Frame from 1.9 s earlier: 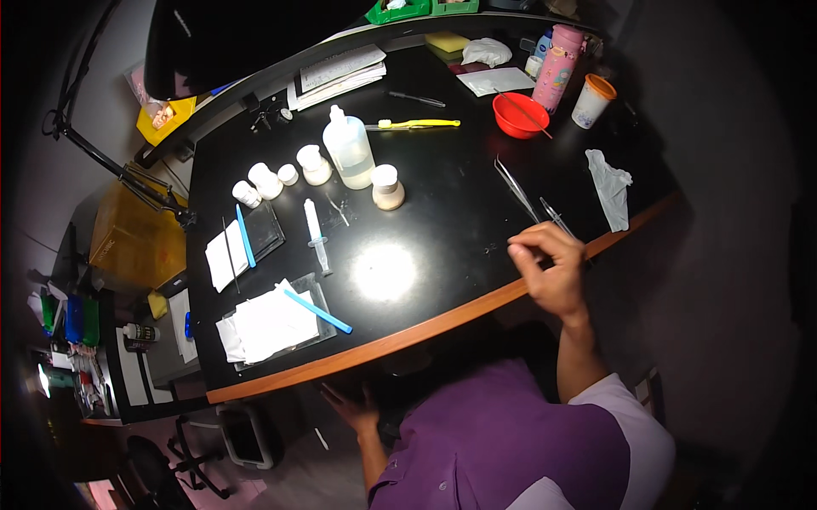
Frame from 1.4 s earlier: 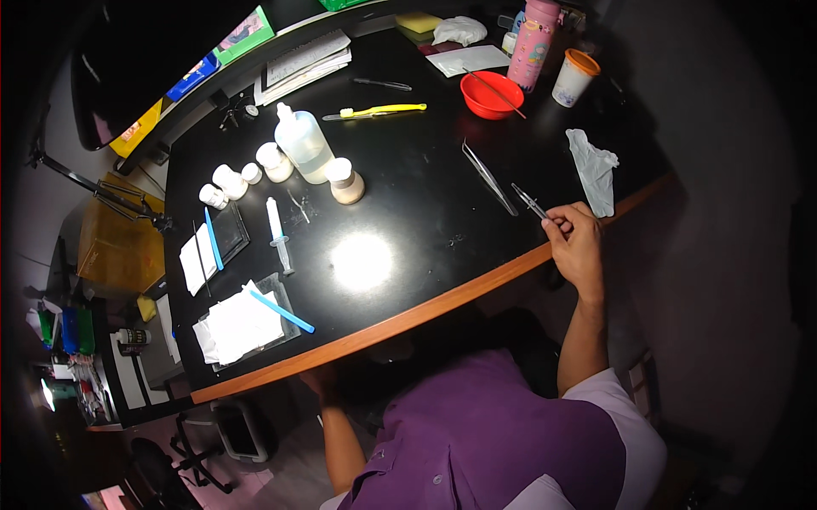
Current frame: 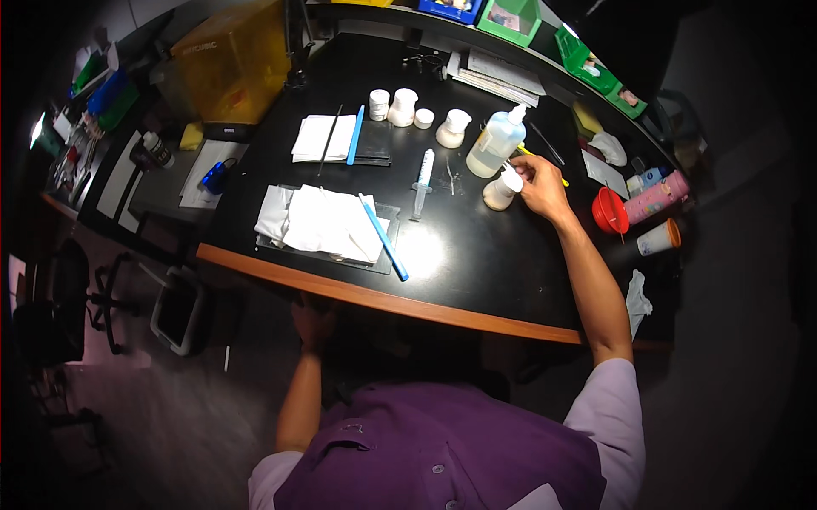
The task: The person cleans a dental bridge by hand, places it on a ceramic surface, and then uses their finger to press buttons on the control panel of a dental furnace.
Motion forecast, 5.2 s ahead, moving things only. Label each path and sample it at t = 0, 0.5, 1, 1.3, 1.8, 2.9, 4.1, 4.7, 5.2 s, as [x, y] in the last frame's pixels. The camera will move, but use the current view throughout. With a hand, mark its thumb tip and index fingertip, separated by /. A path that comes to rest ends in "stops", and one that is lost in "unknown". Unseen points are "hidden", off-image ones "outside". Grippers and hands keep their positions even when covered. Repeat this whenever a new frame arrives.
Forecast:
beige powder jar with white cap: [502, 190] [486, 176] [470, 143] stops
right hand: [518, 176]/[515, 163] [481, 188]/[504, 146] [466, 157]/[501, 133] [441, 219]/[438, 203] [385, 156]/[397, 135] [434, 215]/[425, 185] [452, 305]/[439, 268] [340, 376]/[326, 368] [103, 403]/[107, 396]

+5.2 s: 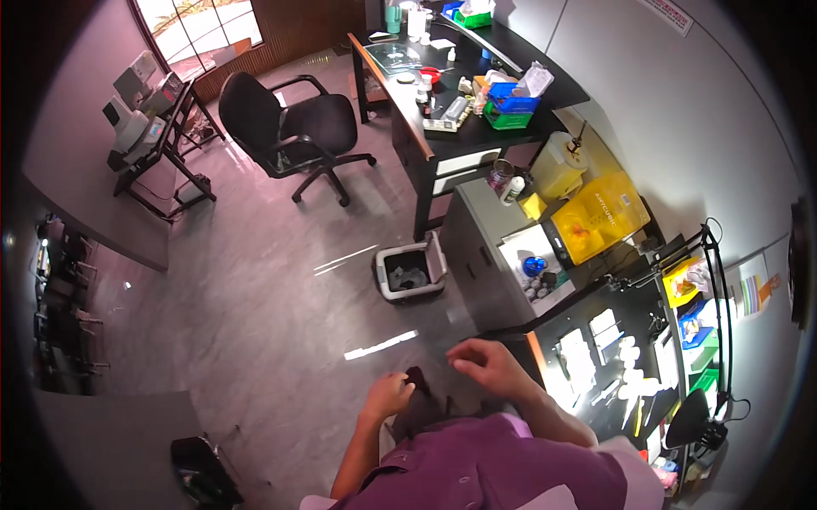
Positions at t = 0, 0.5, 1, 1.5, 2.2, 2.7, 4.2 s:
left hand: [412, 387]/[406, 379] [312, 318]/[312, 314] [252, 390]/[259, 393] [193, 272]/[196, 278] [188, 196]/[190, 200] [204, 122]/[206, 126] [175, 121]/[177, 124]
right hand: [455, 365]/[448, 357] [292, 305]/[288, 300] [192, 218]/[193, 218] [194, 155]/[196, 153] [202, 68]/[201, 67] [204, 61]/[203, 61] [184, 89]/[178, 82]

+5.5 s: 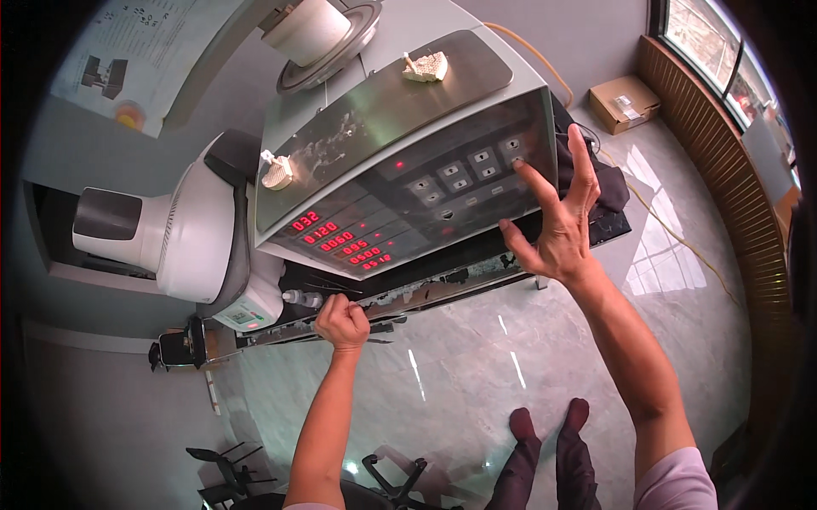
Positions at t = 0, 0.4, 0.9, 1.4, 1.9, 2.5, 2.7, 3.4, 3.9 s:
left hand: [350, 303]/[346, 310] [349, 304]/[346, 309] [348, 305]/[345, 312] [341, 308]/[337, 317] [343, 308]/[340, 317] [327, 277]/[333, 285] stops
right hand: [513, 220]/[518, 168] [539, 225]/[534, 187] [537, 228]/[528, 186] [539, 230]/[546, 180] [530, 237]/[534, 181] [526, 204]/[532, 161] [524, 197]/[530, 151] [526, 191]/[541, 145] [525, 189]/[539, 144]

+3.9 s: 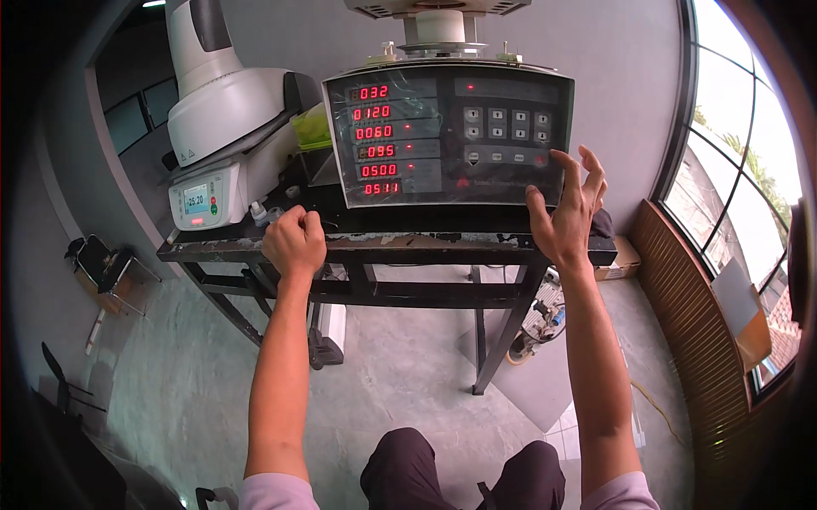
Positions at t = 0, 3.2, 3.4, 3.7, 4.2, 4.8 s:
right hand: [533, 192]/[556, 151] [519, 193]/[544, 155] [518, 203]/[541, 160] [516, 219]/[529, 176] [523, 208]/[539, 177] [519, 203]/[540, 142]

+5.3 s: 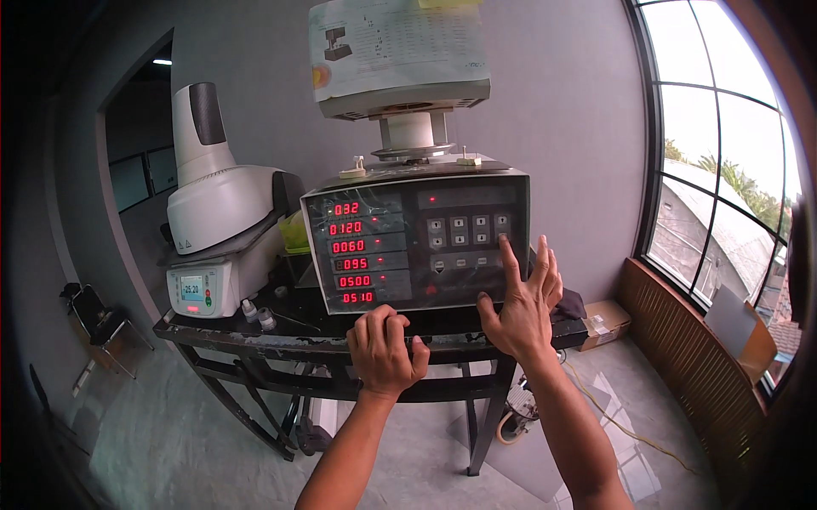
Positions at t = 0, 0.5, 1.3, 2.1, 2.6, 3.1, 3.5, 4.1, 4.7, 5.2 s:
right hand: [490, 301]/[505, 238] [496, 300]/[511, 248] [503, 304]/[511, 256] [503, 301]/[521, 253] stops

